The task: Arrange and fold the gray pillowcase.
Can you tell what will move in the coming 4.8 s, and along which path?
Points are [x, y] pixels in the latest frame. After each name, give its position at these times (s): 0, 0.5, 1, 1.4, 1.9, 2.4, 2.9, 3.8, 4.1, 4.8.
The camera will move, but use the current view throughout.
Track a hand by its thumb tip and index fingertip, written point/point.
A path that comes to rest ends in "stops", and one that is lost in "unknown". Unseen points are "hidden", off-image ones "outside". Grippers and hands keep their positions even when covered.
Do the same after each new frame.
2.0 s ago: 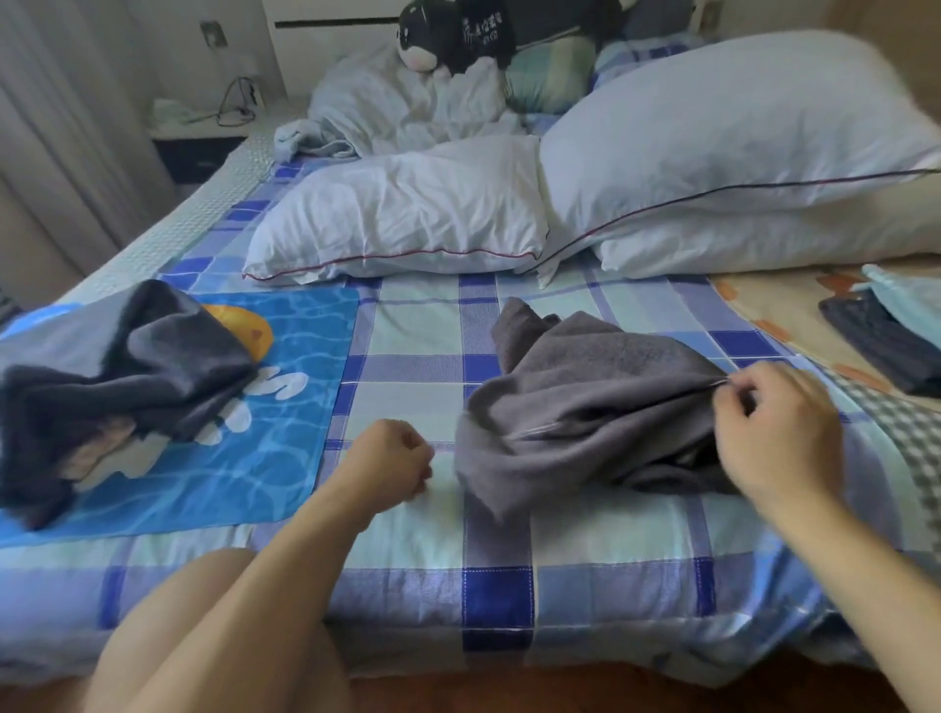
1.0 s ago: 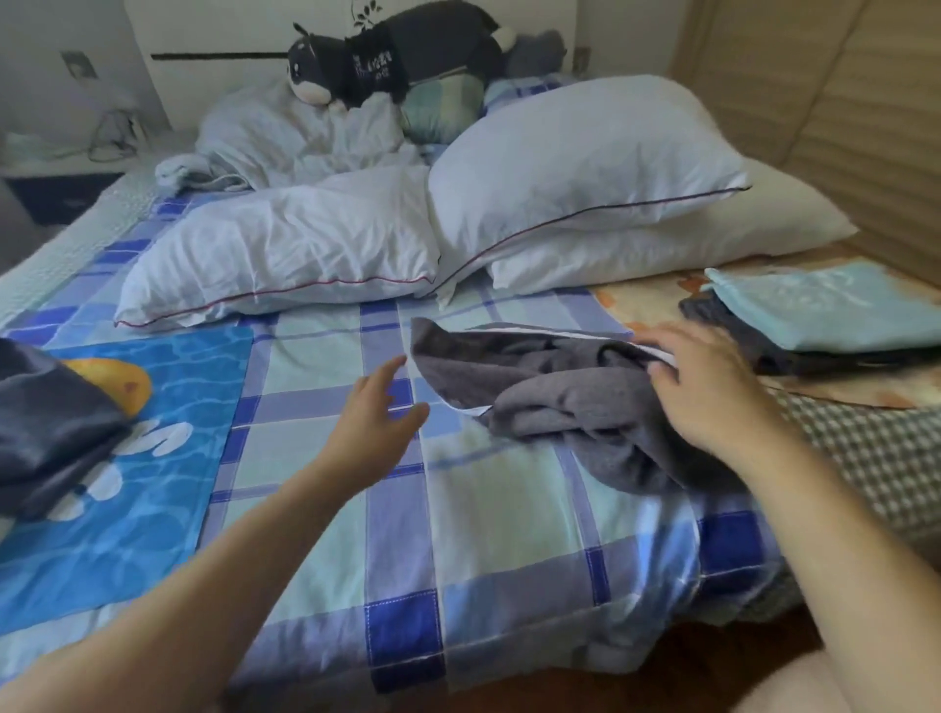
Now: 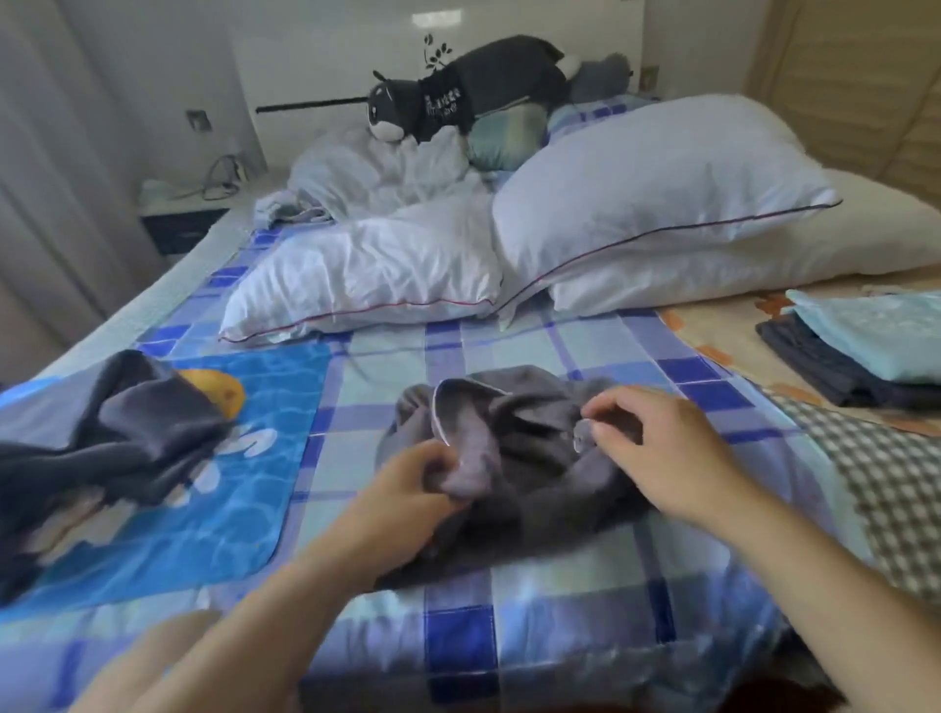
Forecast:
gray zippered pillowcase: [515, 463] [516, 444] [458, 470] [469, 476] [480, 477] [488, 471] [495, 462] [466, 463] [510, 403] [477, 233]
left hand: [482, 496]/[460, 496] [467, 481]/[458, 479] [301, 416]/[307, 417] [332, 451]/[358, 429] [400, 455]/[406, 462] [330, 482]/[353, 470] [335, 470]/[336, 501] [321, 438]/[313, 380] [422, 461]/[416, 418] [189, 100]/[188, 70]
right hand: [593, 429]/[582, 416] [505, 487]/[500, 479] [472, 477]/[460, 439] [530, 492]/[503, 480] [564, 424]/[570, 386] [509, 439]/[502, 438] [475, 472]/[447, 403] [510, 387]/[492, 370] [572, 106]/[541, 123] outside

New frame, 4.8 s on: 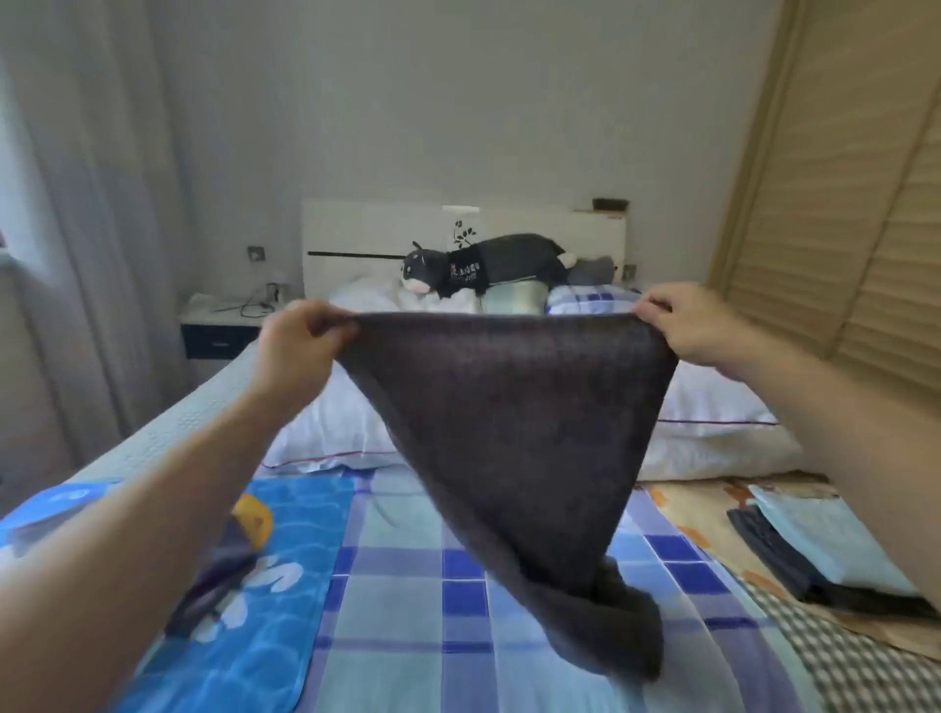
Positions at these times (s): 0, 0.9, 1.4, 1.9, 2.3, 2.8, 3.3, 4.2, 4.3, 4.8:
gray zippered pillowcase: [529, 448] [482, 356] [600, 603] [621, 601] [608, 611] [599, 599] [596, 606] [608, 608] [600, 604] [569, 578]
left hand: [358, 345]/[372, 339] [414, 201]/[413, 174] outside [449, 587]/[461, 602] [401, 577]/[382, 581] [378, 600]/[387, 586] [420, 582]/[415, 593] [403, 668]/[399, 661] [370, 641]/[371, 642] [393, 582]/[418, 564]
right hand: [634, 303]/[635, 324] [643, 272]/[623, 262] [657, 599]/[642, 588] [540, 709]/[538, 614] [632, 686]/[599, 653] [643, 634]/[627, 618] [573, 648]/[578, 655] [540, 687]/[535, 668] [532, 690]/[524, 667] [651, 487]/[641, 497]

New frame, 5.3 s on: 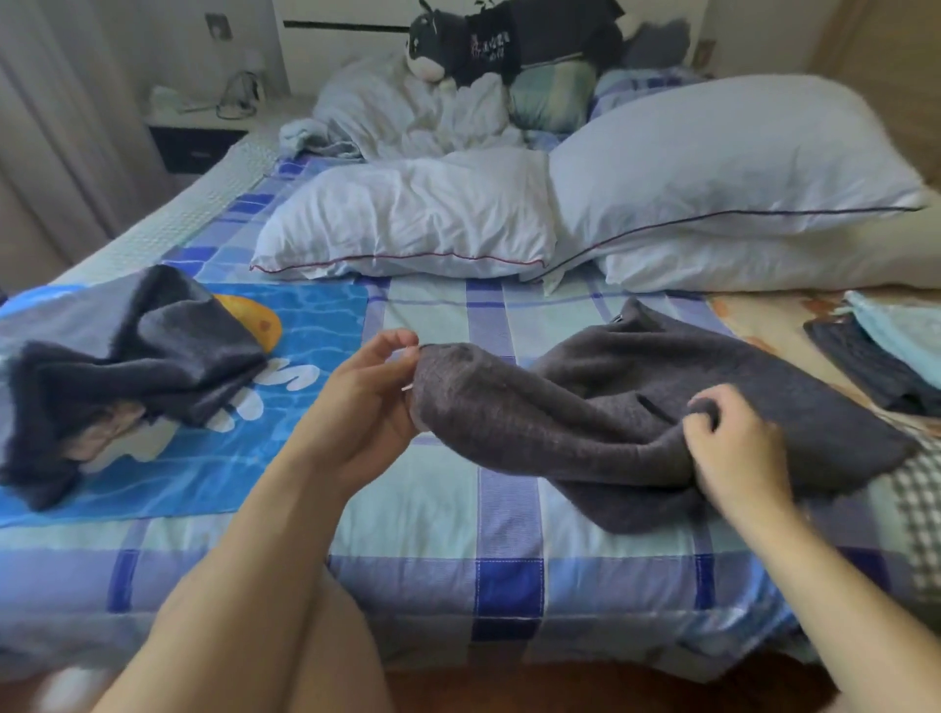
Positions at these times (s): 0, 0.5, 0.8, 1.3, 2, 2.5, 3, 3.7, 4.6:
gray zippered pillowcase: [647, 412] [693, 412] [691, 414] [686, 420] [674, 420] [677, 184] outside [598, 414] [563, 359]
left hand: [422, 352]/[419, 345] [481, 394]/[484, 332] [494, 411]/[489, 357] [479, 419]/[488, 350] [444, 371]/[461, 367] [376, 47]/[402, 45] unknown
right hand: [701, 415]/[691, 408] [505, 424]/[509, 376] [547, 427]/[536, 420] [562, 406]/[539, 405] [540, 485]/[551, 420] outside outside [758, 422]/[768, 419] [794, 416]/[809, 409]

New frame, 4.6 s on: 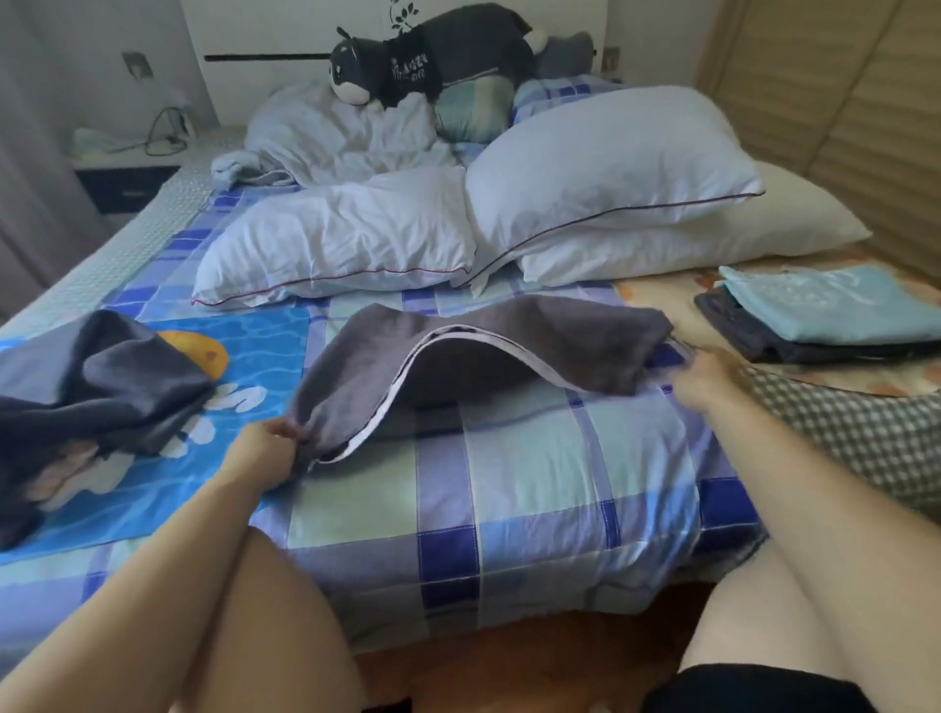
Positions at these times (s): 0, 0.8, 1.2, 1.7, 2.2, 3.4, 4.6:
gray zippered pillowcase: [478, 353] [478, 361] [478, 364] [461, 364] [448, 376] [453, 381] [460, 374]
left hand: [283, 444]/[303, 438] [276, 414]/[283, 408] [312, 435]/[310, 409] [276, 405]/[282, 410] [281, 409]/[279, 390] [433, 423]/[435, 418] [406, 408]/[399, 416]
right hand: [671, 377]/[686, 370] [438, 438]/[430, 413] [322, 441]/[337, 421] [330, 404]/[335, 424] [461, 388]/[466, 401] [469, 423]/[469, 428] [554, 403]/[555, 406]

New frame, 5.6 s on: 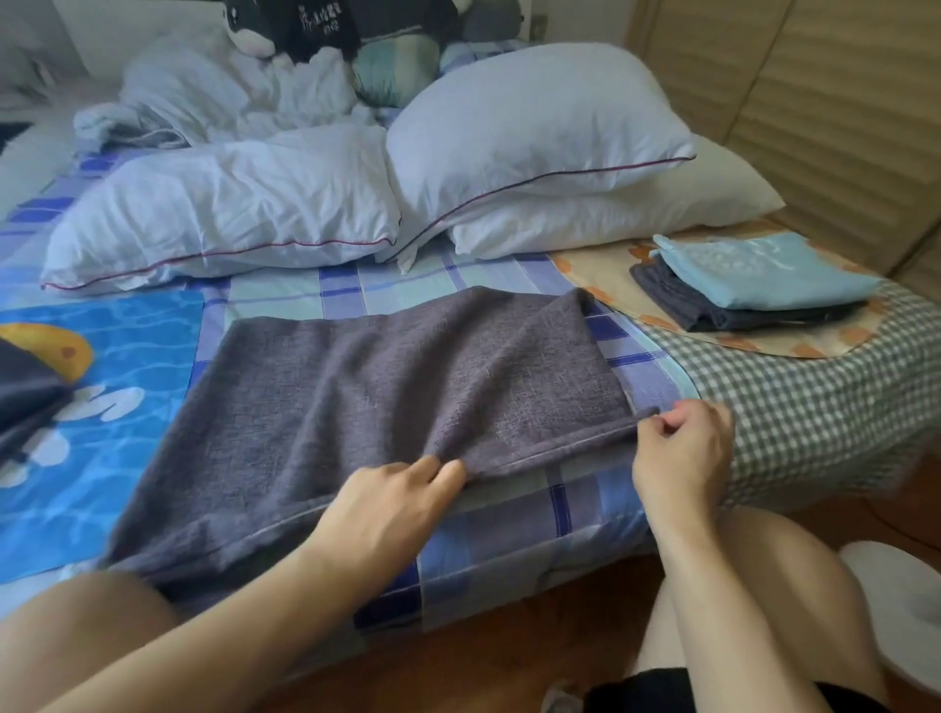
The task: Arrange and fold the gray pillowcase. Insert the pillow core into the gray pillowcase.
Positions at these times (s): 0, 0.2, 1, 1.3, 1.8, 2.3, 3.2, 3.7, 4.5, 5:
gray zippered pillowcase: [397, 412] [389, 423] [310, 364] [189, 369] outside outside stops
white pillow core with red piping: [235, 206] [235, 206] [235, 206] [235, 206] [235, 206] [235, 206] [237, 188] [372, 211] [409, 368] [378, 343]
left hand: [394, 520]/[433, 497] [414, 547]/[437, 544] [216, 417]/[289, 419] outside/[43, 241] outside [355, 327]/[360, 301] [427, 356]/[410, 327] [83, 257]/[87, 227] [285, 410]/[272, 362] [134, 324]/[83, 359]
right hand: [655, 419]/[653, 430] [625, 421]/[628, 429] [215, 538]/[181, 458] [299, 328]/[282, 317] [327, 349]/[311, 352] [521, 282]/[510, 281] [312, 170]/[317, 181] [543, 169]/[538, 175] [463, 288]/[490, 259] [506, 269]/[515, 249]

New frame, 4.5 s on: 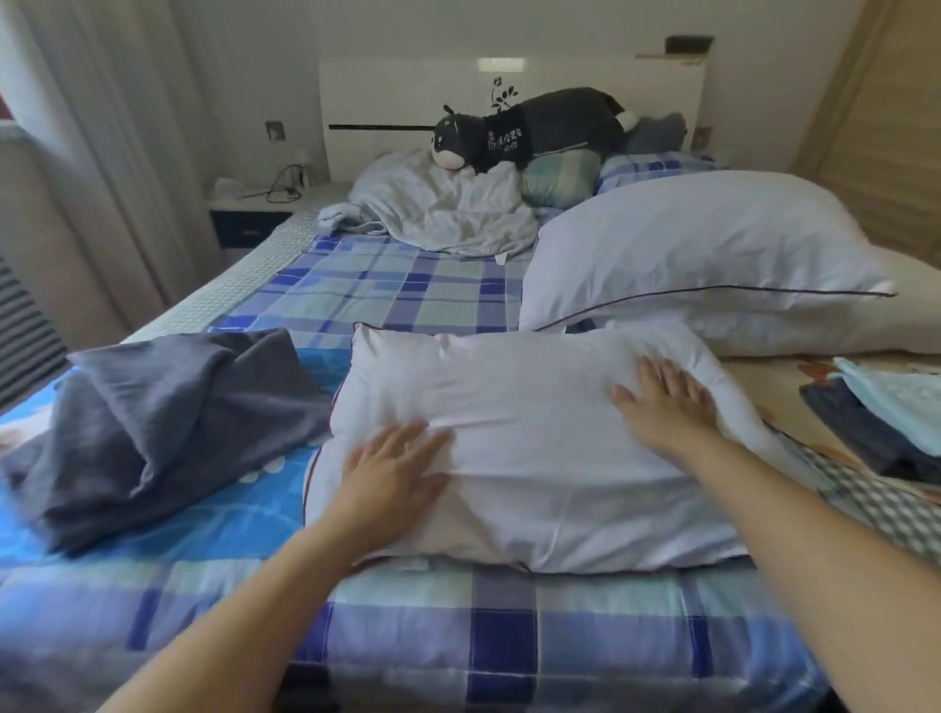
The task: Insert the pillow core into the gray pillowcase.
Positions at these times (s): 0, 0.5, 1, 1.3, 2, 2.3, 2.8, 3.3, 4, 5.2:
white pillow core with red piping: [544, 448] [517, 418] [567, 422] stops
light blue pillowcase: [897, 400] [897, 400] [897, 400] outside outside outside outside [933, 386] stops
gray woven pillowcase: [853, 426] [853, 426] [853, 426] [853, 426] [858, 409] [906, 364] [736, 321] [758, 370] [507, 441] [448, 454]
left hand: [451, 471]/[443, 425] [356, 378]/[315, 397] [707, 383]/[689, 346] [687, 406]/[673, 380] outside outside [789, 210]/[790, 205] [765, 248]/[792, 234] [401, 410]/[386, 378] [367, 348]/[417, 263]
right hand: [616, 386]/[643, 362] [662, 376]/[671, 355] [726, 433]/[722, 404] [910, 432]/outside outside outside outside [901, 380]/[891, 385] [599, 410]/[601, 376] [558, 270]/[529, 278]

